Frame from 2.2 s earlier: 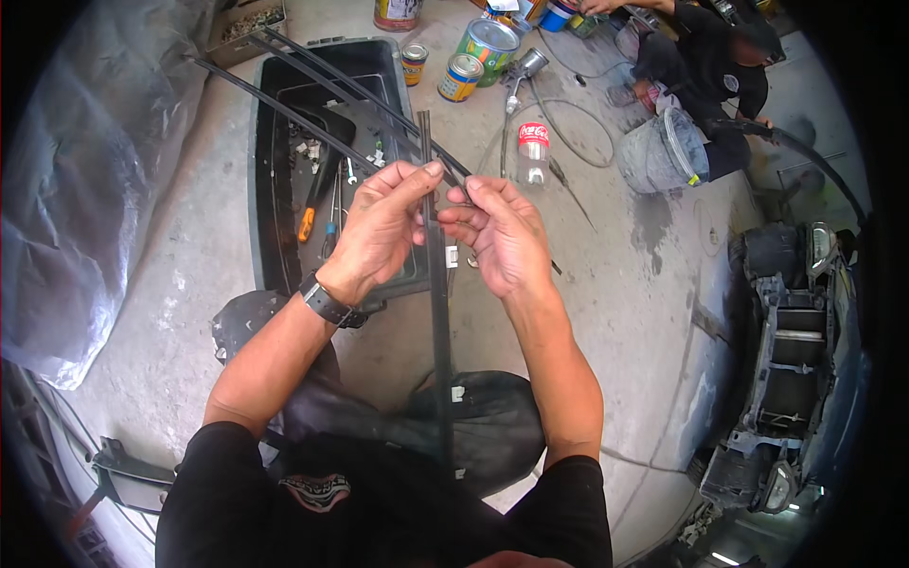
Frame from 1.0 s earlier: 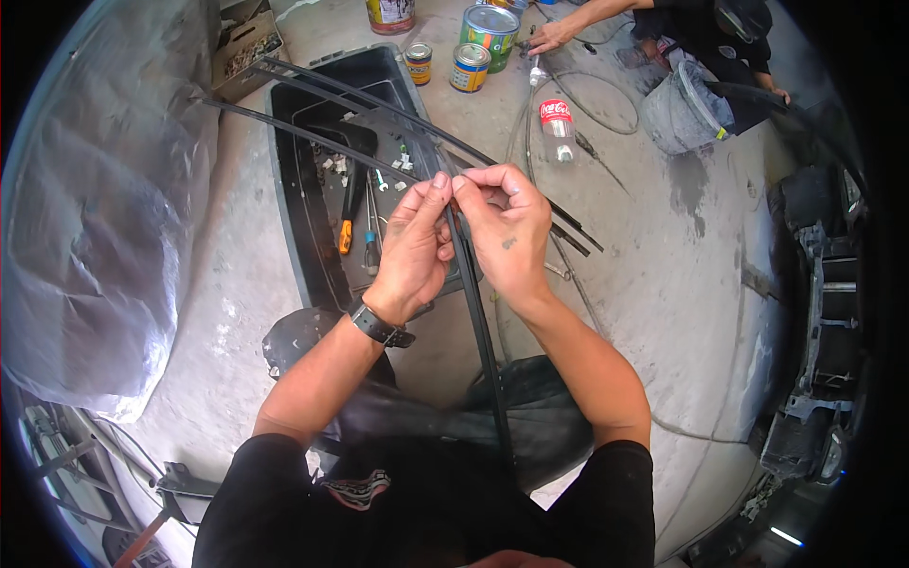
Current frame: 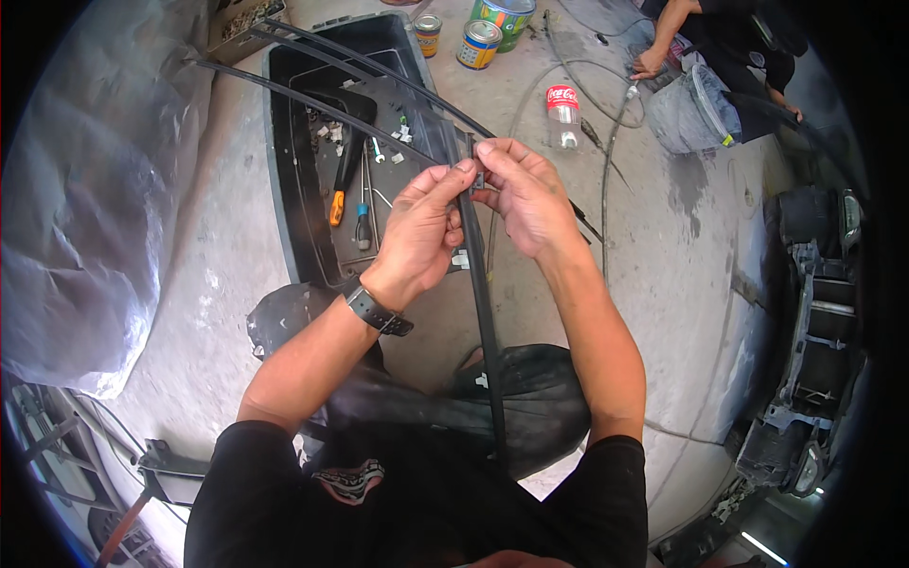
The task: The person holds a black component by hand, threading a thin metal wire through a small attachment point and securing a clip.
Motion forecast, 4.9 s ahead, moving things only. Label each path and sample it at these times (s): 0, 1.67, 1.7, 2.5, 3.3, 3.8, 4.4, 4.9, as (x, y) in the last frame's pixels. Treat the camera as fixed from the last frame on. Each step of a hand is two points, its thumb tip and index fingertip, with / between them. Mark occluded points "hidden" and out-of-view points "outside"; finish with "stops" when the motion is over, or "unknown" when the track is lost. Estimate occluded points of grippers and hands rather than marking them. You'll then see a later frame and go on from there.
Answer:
long black trim strip with clips: (480, 291) (498, 302) (498, 302) (503, 299) (510, 295) (514, 289) (511, 296) (507, 301)
left hand: (466, 165)/(462, 175) (500, 182)/(503, 199) (500, 182)/(504, 198) (509, 209)/(531, 207) (524, 219)/(543, 207) (531, 226)/(547, 204) (530, 228)/(546, 206) (524, 223)/(540, 205)
right hand: (490, 145)/(479, 151) (487, 128)/(490, 136) (486, 127)/(490, 135) (497, 137)/(483, 136) (530, 115)/(509, 120) (530, 109)/(506, 106) (511, 117)/(500, 118) (513, 126)/(507, 131)

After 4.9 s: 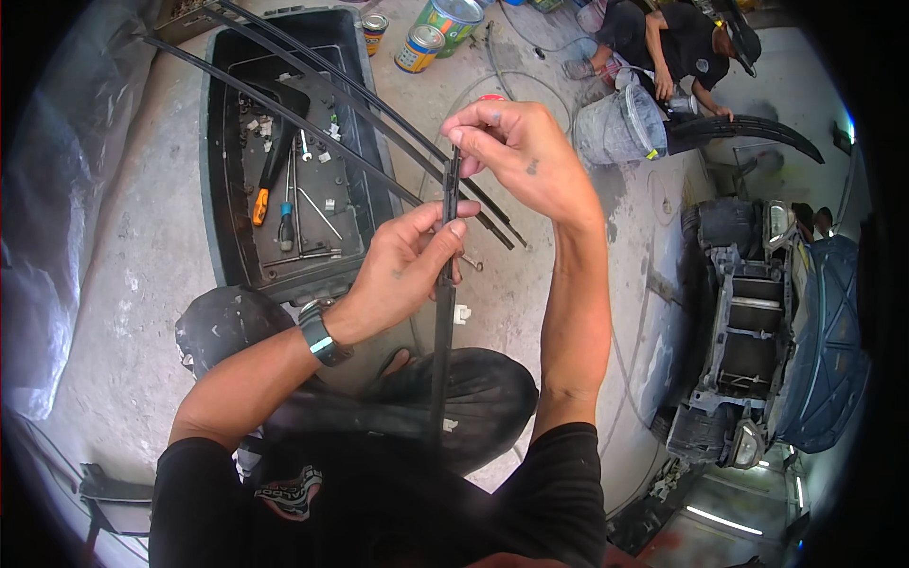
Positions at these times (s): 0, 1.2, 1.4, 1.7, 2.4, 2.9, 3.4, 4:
long black trim strip with clips: (445, 302) (436, 303) (437, 304) (433, 299) (447, 313) (463, 319) (481, 333) (472, 340)
left hand: (464, 227)/(477, 210) (439, 198)/(463, 199) (449, 201)/(464, 200) (444, 203)/(456, 205) (466, 232)/(468, 216) (478, 250)/(489, 236) (506, 283)/(507, 277) (493, 282)/(499, 274)
right hand: (461, 134)/(453, 137) (439, 136)/(440, 140) (441, 135)/(437, 140) (449, 129)/(432, 134) (466, 163)/(454, 153) (498, 178)/(487, 164) (523, 207)/(517, 196) (513, 213)/(505, 200)

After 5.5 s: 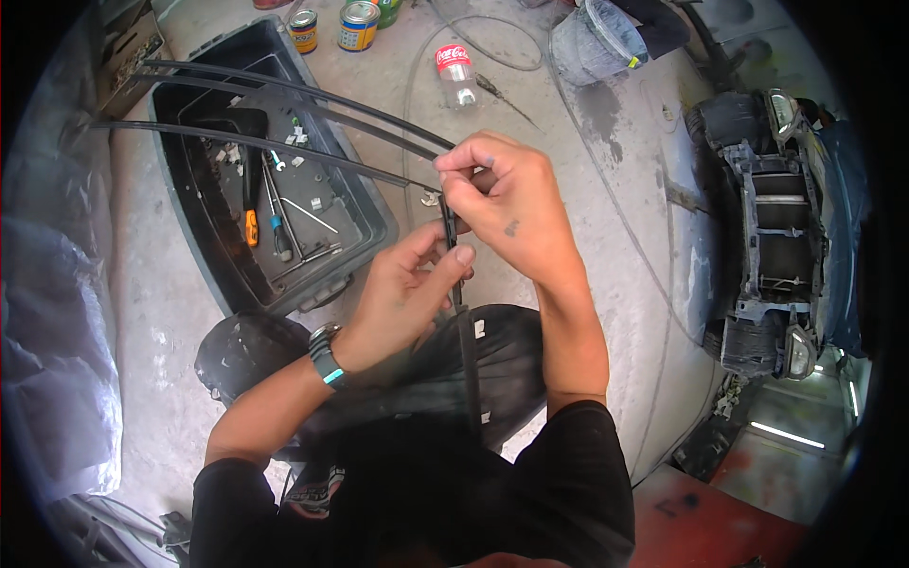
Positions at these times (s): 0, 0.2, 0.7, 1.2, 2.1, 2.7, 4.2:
long black trim strip with clips: (466, 324) (458, 325) (452, 315) (438, 296) (443, 298) (448, 299) (458, 308)
left hand: (460, 246)/(473, 235) (453, 241)/(468, 243) (443, 236)/(463, 234) (410, 205)/(445, 212) (430, 216)/(448, 214) (445, 230)/(457, 207) (441, 230)/(455, 212)
right hand: (454, 169)/(447, 166) (443, 175)/(435, 172) (438, 173)/(424, 169) (409, 149)/(401, 155) (414, 151)/(403, 151) (426, 152)/(409, 150) (430, 154)/(415, 150)

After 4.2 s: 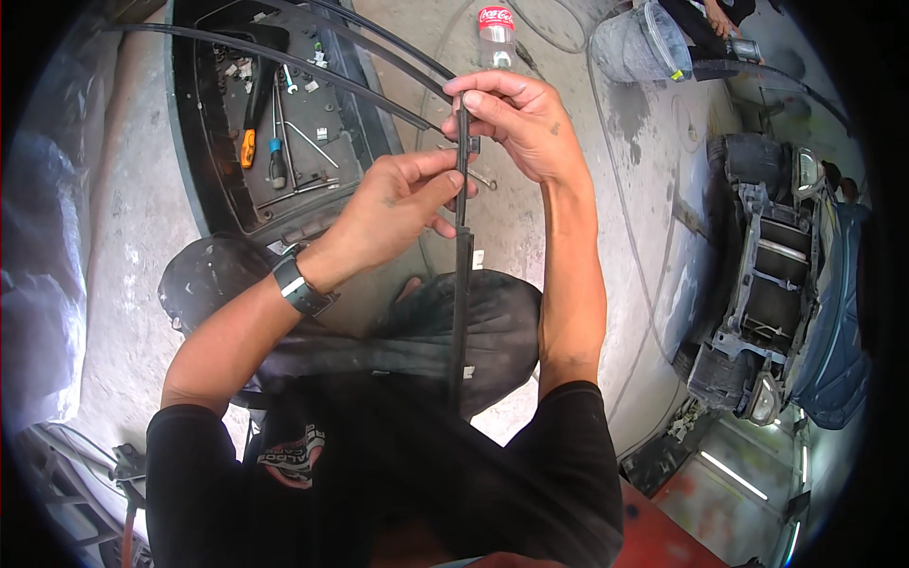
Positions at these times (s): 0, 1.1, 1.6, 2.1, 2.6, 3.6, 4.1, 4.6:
long black trim strip with clips: (463, 267) (450, 257) (448, 261) (439, 256) (454, 251) (457, 248) (451, 252) (444, 273)
left hand: (463, 178)/(479, 163) (453, 165)/(468, 162) (451, 173)/(461, 162) (443, 165)/(462, 153) (453, 163)/(483, 163) (463, 173)/(484, 169) (443, 151)/(472, 162) (431, 135)/(450, 160)
right hand: (469, 95)/(452, 88) (453, 98)/(433, 96) (447, 106)/(431, 105) (439, 97)/(421, 100) (465, 97)/(436, 95) (467, 72)/(449, 74) (454, 89)/(443, 91) (442, 114)/(430, 112)

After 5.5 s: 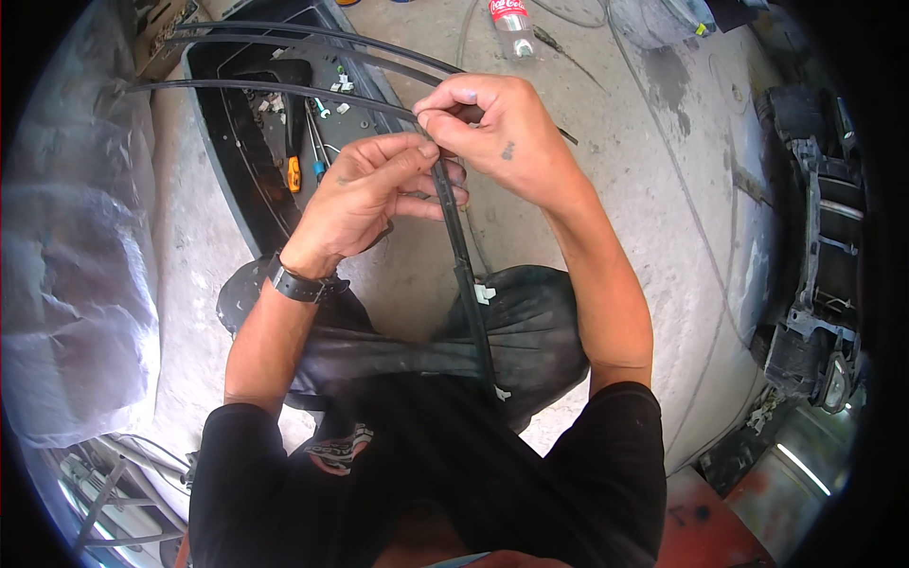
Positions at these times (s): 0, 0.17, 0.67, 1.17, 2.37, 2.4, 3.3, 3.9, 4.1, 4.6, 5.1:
long black trim strip with clips: (464, 273) (460, 271) (446, 271) (449, 268) (519, 275) (519, 275) (538, 278) (548, 283) (549, 280) (577, 219) (600, 167)
left hand: (423, 146)/(451, 154) (424, 146)/(447, 154) (394, 140)/(416, 135) (392, 137)/(408, 138) (377, 141)/(400, 126) (376, 144)/(399, 132) (414, 216)/(416, 197) (413, 199)/(410, 184) (410, 197)/(406, 183) (389, 161)/(394, 161) (388, 121)/(392, 125)
right hand: (434, 115)/(432, 126) (440, 108)/(433, 114) (428, 195)/(429, 190) (412, 177)/(397, 198) (439, 195)/(435, 226) (439, 196)/(437, 227) (456, 221)/(453, 250) (541, 304)/(567, 264) (545, 296)/(561, 277) (591, 236)/(591, 225) (626, 176)/(618, 184)

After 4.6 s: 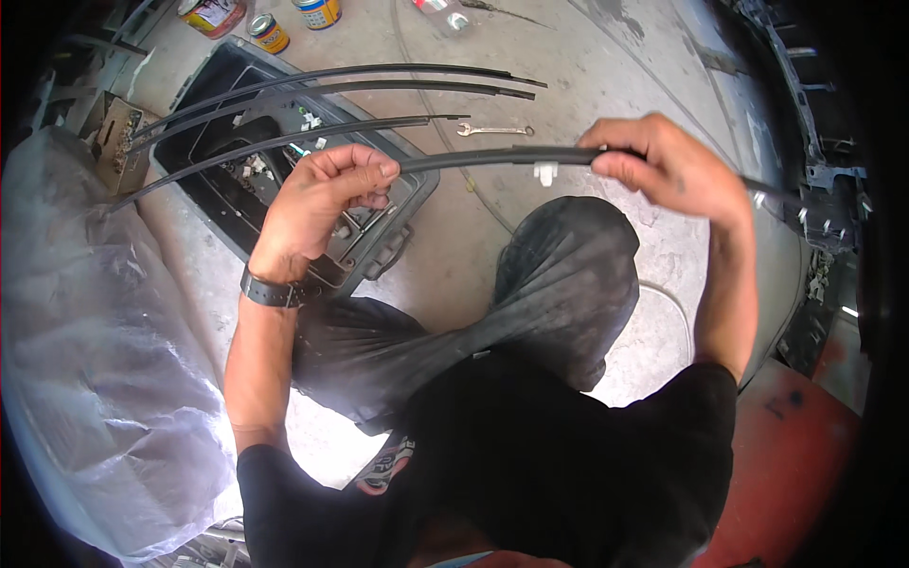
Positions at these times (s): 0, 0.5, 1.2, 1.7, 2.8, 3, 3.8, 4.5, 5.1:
long black trim strip with clips: (579, 156) (580, 100) (577, 115) (568, 122) (570, 117) (571, 118) (571, 108) (572, 115) (572, 117)
left hand: (389, 169)/(393, 168) (373, 133)/(378, 136) (361, 133)/(365, 141) (383, 130)/(389, 137) (387, 114)/(396, 129) (376, 125)/(389, 131) (384, 121)/(392, 107) (385, 120)/(392, 110) (383, 130)/(394, 113)
right hand: (598, 167)/(594, 157) (606, 99)/(602, 109) (598, 113)/(592, 133) (590, 123)/(579, 134) (586, 124)/(576, 127) (587, 124)/(576, 128) (588, 116)/(576, 118) (588, 123)/(580, 127) (587, 125)/(578, 130)

